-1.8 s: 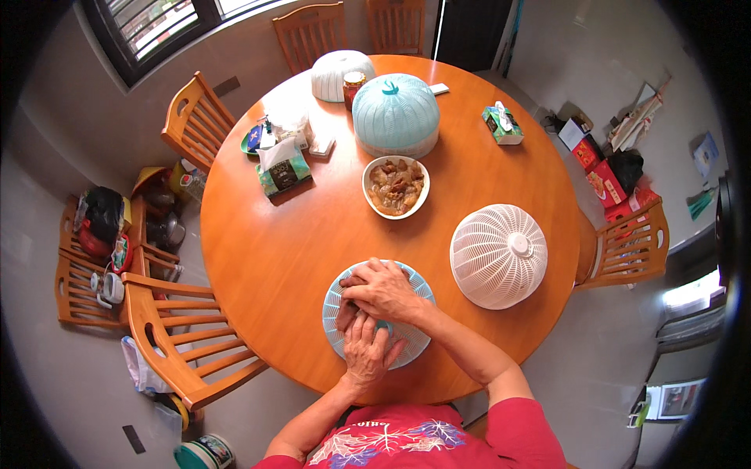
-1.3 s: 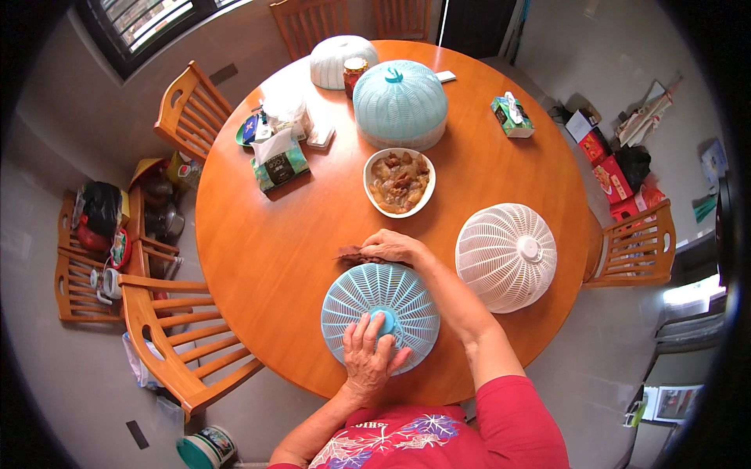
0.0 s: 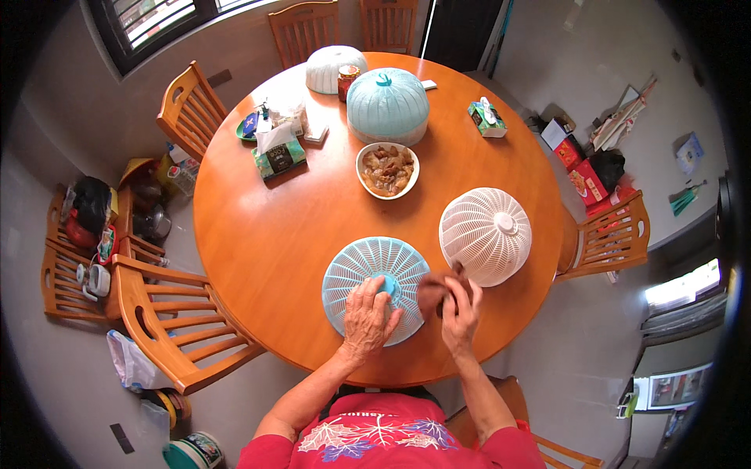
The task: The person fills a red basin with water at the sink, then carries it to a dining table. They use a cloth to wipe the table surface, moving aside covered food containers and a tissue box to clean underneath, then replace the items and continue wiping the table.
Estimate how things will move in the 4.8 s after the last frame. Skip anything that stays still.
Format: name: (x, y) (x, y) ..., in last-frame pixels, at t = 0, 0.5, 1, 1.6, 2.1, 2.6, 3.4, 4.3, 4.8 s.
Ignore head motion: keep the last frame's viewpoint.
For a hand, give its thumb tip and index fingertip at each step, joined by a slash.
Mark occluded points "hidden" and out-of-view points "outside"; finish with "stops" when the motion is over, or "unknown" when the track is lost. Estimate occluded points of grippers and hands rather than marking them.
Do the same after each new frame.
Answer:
blue mesh food cover with round knob: (377, 287) (374, 285) (359, 294) (359, 294) (395, 276) (385, 278) (396, 275) (383, 279) (390, 287)
brown cloth: (437, 290) (409, 344) (329, 317) (298, 301) (357, 260) (387, 226) (345, 266) (344, 312) (343, 334)
left hand: (398, 310)/(387, 296) (401, 314)/(395, 292) (344, 330)/(343, 309) (293, 311)/(305, 295) (377, 279)/(385, 256) (395, 225)/(394, 224) (372, 292)/(381, 271) (361, 334)/(368, 321) (333, 334)/(339, 320)
right hand: (450, 295)/(451, 281) (419, 357)/(417, 345) (353, 342)/(343, 321) (306, 336)/(302, 324) (384, 305)/(393, 283) (378, 308)/(386, 283) (380, 315)/(384, 291) (385, 306)/(396, 279) (393, 290)/(397, 269)

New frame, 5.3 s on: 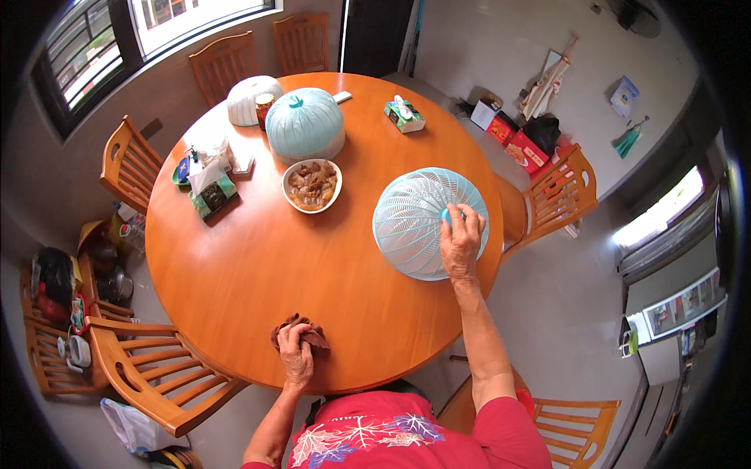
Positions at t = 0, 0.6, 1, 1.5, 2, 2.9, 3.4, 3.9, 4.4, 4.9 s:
blue mesh food cover with round knob: (429, 223) (419, 226) (422, 226) (421, 228) (384, 205) (317, 203) (315, 202) (325, 198) (360, 194) (377, 188)
brown cloth: (302, 334) (305, 309) (314, 291) stops
left hand: (304, 341)/(307, 328) (345, 329)/(323, 310) (361, 274)/(343, 270) (386, 234)/(383, 246) (353, 212)/(334, 208) (265, 219)/(278, 222) (261, 202)/(265, 204) (279, 197)/(282, 201) (320, 193)/(311, 192) (327, 189)/(310, 194)
right hand: (443, 224)/(449, 206) (430, 221)/(430, 203) (474, 207)/(473, 202) (468, 213)/(449, 216) (440, 202)/(420, 200) (359, 181)/(358, 186) (356, 179)/(355, 178) (365, 172)/(359, 174) (401, 175)/(396, 175) (424, 183)/(433, 173)

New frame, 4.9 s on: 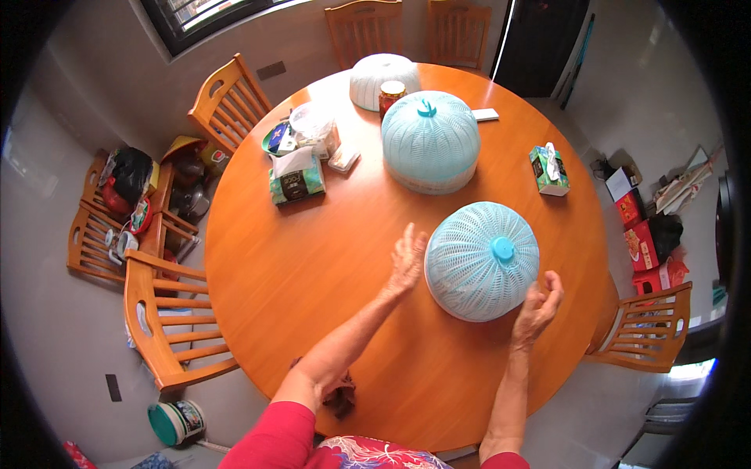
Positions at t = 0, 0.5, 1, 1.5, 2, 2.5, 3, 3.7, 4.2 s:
brown cloth: (339, 394) (323, 372) (342, 288) (389, 229) (367, 325) (355, 189) (291, 272) (428, 444) (430, 447)
left hand: (424, 235)/(406, 224) (265, 276)/(252, 270) (279, 293)/(257, 275) (280, 295)/(259, 277) (281, 294)/(259, 276) (278, 300)/(256, 281) (264, 290)/(255, 271) (275, 274)/(261, 257) (354, 356)/(355, 342)
right hand: (534, 285)/(549, 273) (311, 390)/(301, 381) (351, 283)/(351, 263) (393, 223)/(406, 201) (370, 337)/(383, 312) (355, 194)/(365, 173) (286, 293)/(285, 269) (412, 426)/(424, 422) (402, 429)/(406, 419)

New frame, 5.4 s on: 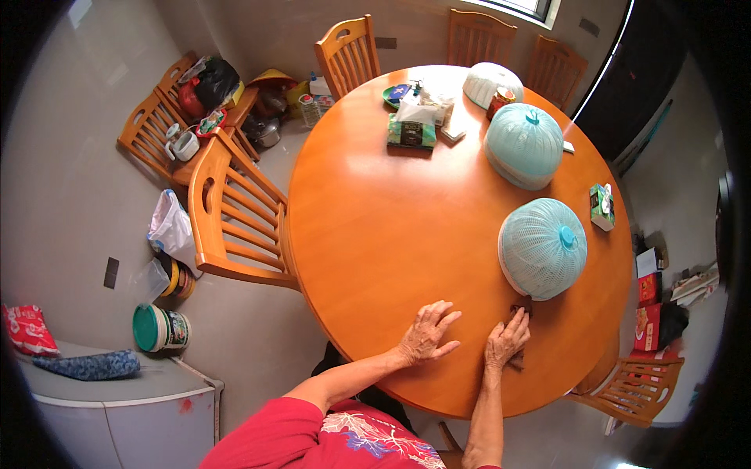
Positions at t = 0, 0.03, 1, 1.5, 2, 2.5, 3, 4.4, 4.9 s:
brown cloth: (518, 328) (513, 328) (295, 183) (298, 262) (382, 369) (515, 390) (470, 368) outside outside
left hand: (456, 342)/(457, 311) (455, 341)/(456, 311) (301, 243)/(318, 246) (284, 253)/(303, 257) (319, 288)/(309, 284) (350, 312)/(330, 287) (406, 326)/(413, 305) (417, 468)/outside outside
right hand: (505, 325)/(524, 309) (500, 324)/(520, 307) (306, 205)/(298, 191) (305, 291)/(298, 284) (375, 377)/(368, 366) (492, 390)/(508, 382) (444, 348)/(460, 339) (387, 462)/(399, 465) outside

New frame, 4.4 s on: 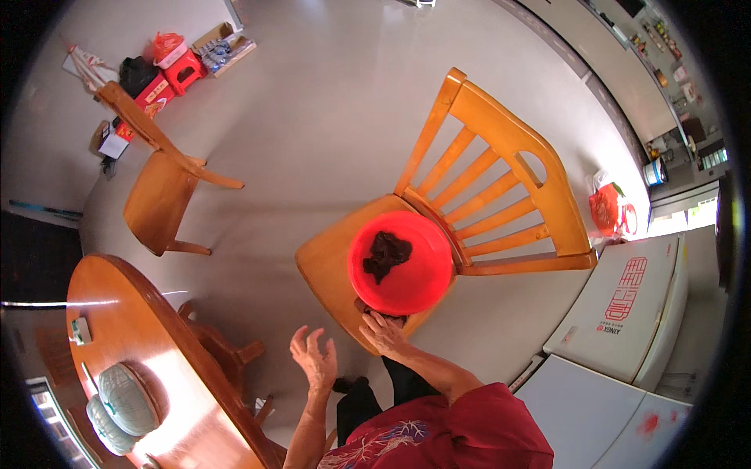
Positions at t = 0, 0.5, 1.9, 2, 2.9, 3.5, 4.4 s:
dark brown wet cloth: (386, 254) (386, 254) (378, 270) (379, 278) (375, 268) (399, 273) (402, 261)
left hand: (329, 345)/(321, 332) (368, 291)/(365, 283) (367, 255)/(384, 258) (370, 257)/(384, 264) (366, 263)/(373, 273) (380, 256)/(397, 252) (424, 282)/(420, 275)
right hand: (370, 334)/(363, 323) (394, 253)/(399, 239) (374, 293)/(375, 286) (365, 299)/(371, 292) (393, 279)/(392, 266) (401, 246)/(399, 246) (390, 248)/(384, 248)

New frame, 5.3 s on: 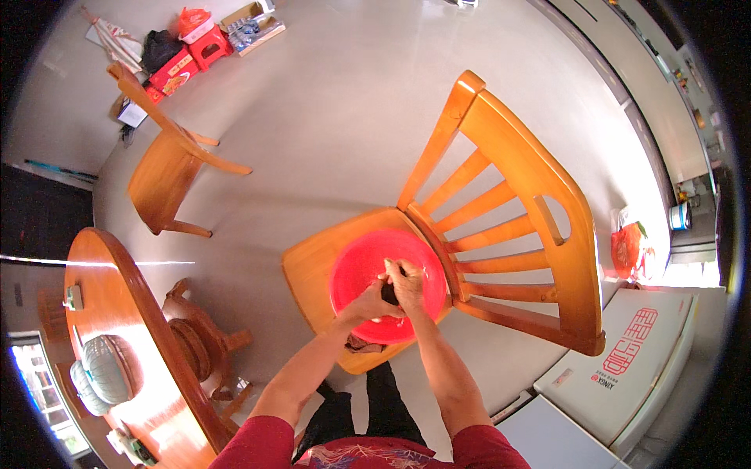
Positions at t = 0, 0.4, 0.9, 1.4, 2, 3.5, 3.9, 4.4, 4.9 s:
brown cloth: (364, 345) (364, 345) (364, 345) (364, 345) (364, 345) (382, 330) (358, 348) (191, 424) (163, 396)
dark brown wet cloth: (390, 292) (383, 313) (390, 310) (389, 293) (383, 292) (310, 348) (243, 361) (141, 384) (141, 384)
left hand: (396, 307)/(387, 285) (408, 328)/(406, 317) (419, 324)/(403, 319) (402, 302)/(389, 293) (398, 295)/(388, 274) (314, 340)/(309, 337) (269, 354)/(250, 347) (149, 369)/(139, 361) (168, 417)/(158, 418)
right hand: (380, 261)/(381, 274) (375, 284)/(386, 295) (378, 278)/(393, 292) (388, 261)/(392, 280) (394, 259)/(382, 261) (352, 328)/(348, 310) (349, 336)/(345, 326) (195, 421)/(185, 414) (164, 388)/(153, 388)

